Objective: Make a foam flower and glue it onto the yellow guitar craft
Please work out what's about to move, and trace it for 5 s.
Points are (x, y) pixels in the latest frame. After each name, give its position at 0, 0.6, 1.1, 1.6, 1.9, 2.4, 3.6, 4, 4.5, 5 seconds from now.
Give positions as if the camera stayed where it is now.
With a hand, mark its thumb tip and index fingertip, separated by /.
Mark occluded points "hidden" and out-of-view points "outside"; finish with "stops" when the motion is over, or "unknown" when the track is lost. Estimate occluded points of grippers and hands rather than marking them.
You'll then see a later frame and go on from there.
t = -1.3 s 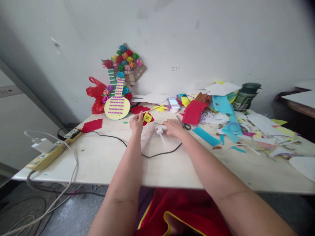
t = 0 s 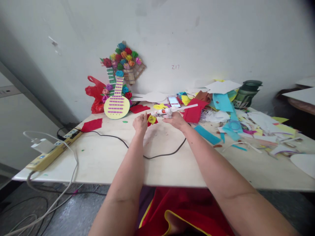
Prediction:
red and yellow foam flower on a wooden stick: (152, 119) (152, 120) (152, 120) (151, 120) (146, 118) (145, 118) (155, 123) stops
white hot glue gun with black cord: (164, 113) (163, 113) (163, 113) (170, 109) (166, 115) (160, 127) (162, 129) stops
left hand: (146, 112)/(146, 119) (147, 113)/(147, 120) (147, 113)/(147, 120) (146, 113)/(146, 120) (140, 112)/(141, 118) (141, 111)/(141, 116) (154, 123)/(154, 118) (154, 123)/(154, 118) (152, 123)/(152, 116) (154, 125)/(155, 118)
right hand: (163, 120)/(164, 117) (163, 120)/(164, 117) (163, 120)/(164, 118) (166, 116)/(167, 119) (166, 121)/(166, 119) (167, 128)/(162, 122) (162, 120)/(157, 118) (162, 119)/(162, 118) (165, 118)/(166, 119) (167, 119)/(169, 122)

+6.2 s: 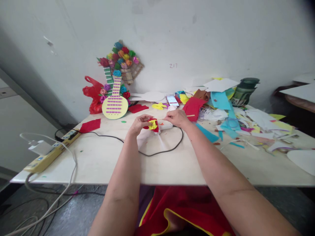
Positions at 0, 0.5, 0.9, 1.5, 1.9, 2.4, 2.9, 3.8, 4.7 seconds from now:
red and yellow foam flower on a wooden stick: (153, 125) (153, 124) (154, 124) (153, 123) (152, 118) (157, 119) (157, 122) (158, 124) (152, 123)
left hand: (152, 124)/(153, 118) (153, 125)/(153, 118) (153, 125)/(154, 118) (152, 123)/(153, 117) (150, 118)/(149, 116) (154, 118)/(155, 116) (151, 111)/(157, 118) (158, 125)/(157, 121) (150, 118)/(151, 119)
right hand: (164, 118)/(168, 120) (164, 118)/(167, 119) (164, 118)/(167, 119) (167, 116)/(169, 117) (164, 113)/(168, 118) (164, 116)/(165, 117) (162, 117)/(163, 117) (162, 118)/(159, 116) (160, 112)/(160, 117)

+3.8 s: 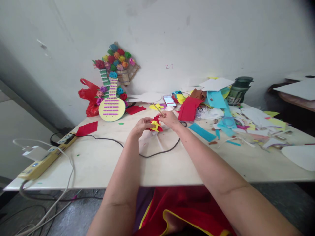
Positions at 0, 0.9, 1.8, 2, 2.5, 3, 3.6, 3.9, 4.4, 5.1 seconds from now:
left hand: (155, 126)/(155, 122) (148, 119)/(148, 120) (150, 120)/(151, 121) (152, 121)/(153, 122) (152, 120)/(153, 122) (150, 120)/(152, 121) (151, 120)/(151, 122) stops
right hand: (159, 119)/(157, 117) (157, 113)/(158, 118) (157, 119)/(155, 118) (157, 120)/(153, 118) (156, 120)/(151, 119) (156, 121)/(150, 118) (156, 123)/(150, 119) (155, 120)/(153, 122) stops

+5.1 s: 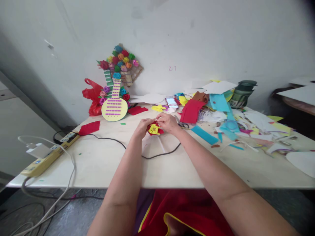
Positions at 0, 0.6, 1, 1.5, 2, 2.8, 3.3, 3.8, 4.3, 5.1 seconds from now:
red and yellow foam flower on a wooden stick: (154, 129) (154, 130) (154, 129) (154, 128) (154, 128) (155, 127) (155, 125) (156, 123) stops
left hand: (155, 121)/(154, 124) (156, 121)/(155, 124) (156, 122)/(155, 124) (155, 121)/(155, 124) (154, 120)/(154, 122) (154, 122)/(154, 123) (154, 118)/(155, 121) (157, 124)/(157, 121) (154, 120)/(155, 116) (151, 117)/(152, 120)
right hand: (157, 121)/(155, 124) (157, 122)/(156, 124) (158, 123)/(155, 122) (159, 122)/(155, 121) (159, 122)/(154, 121) (159, 122)/(155, 121) (161, 121)/(155, 119) (161, 120)/(156, 118) (161, 119)/(156, 118) (162, 118)/(157, 115)

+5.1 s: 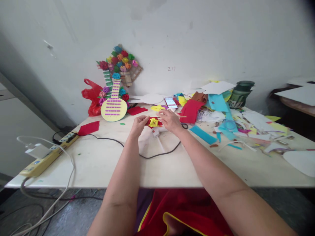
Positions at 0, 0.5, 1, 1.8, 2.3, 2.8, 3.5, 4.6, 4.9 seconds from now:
red and yellow foam flower on a wooden stick: (154, 122) (147, 118) (146, 119) (150, 120) (151, 121) (151, 121) (150, 122) (141, 117) (145, 119)
white hot glue gun with black cord: (158, 131) (157, 131) (163, 121) (166, 113) (165, 113) (165, 114) (162, 116) (155, 129) (156, 130)
left hand: (150, 117)/(151, 120) (141, 114)/(143, 116) (141, 114)/(142, 117) (145, 115)/(145, 120) (146, 115)/(146, 121) (146, 115)/(146, 121) (146, 115)/(146, 120) (135, 114)/(137, 116) (140, 114)/(142, 116)
right hand: (161, 118)/(156, 115) (164, 131)/(159, 126) (166, 124)/(167, 122) (165, 120)/(165, 118) (165, 121)/(165, 119) (165, 121)/(165, 119) (163, 121)/(164, 117) (163, 131)/(156, 123) (163, 132)/(155, 124)

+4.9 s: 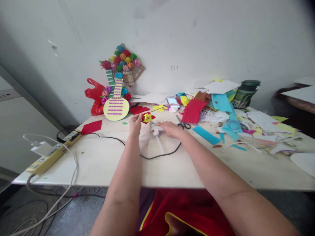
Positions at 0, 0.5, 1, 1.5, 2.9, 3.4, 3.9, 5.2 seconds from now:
red and yellow foam flower on a wooden stick: (148, 118) (153, 122) (155, 123) (155, 122) stops
left hand: (143, 113)/(144, 115) (150, 116)/(150, 119) (153, 119)/(154, 120) (155, 124)/(154, 120) (153, 121)/(152, 116) (153, 121)/(153, 115) (154, 121)/(152, 117) (153, 121)/(153, 113)
right hand: (165, 131)/(157, 124) (163, 120)/(160, 116) (163, 121)/(156, 118) (163, 121)/(157, 117) (161, 119)/(155, 115) (162, 118)/(155, 114) (162, 119)/(157, 113) (163, 118)/(162, 119)

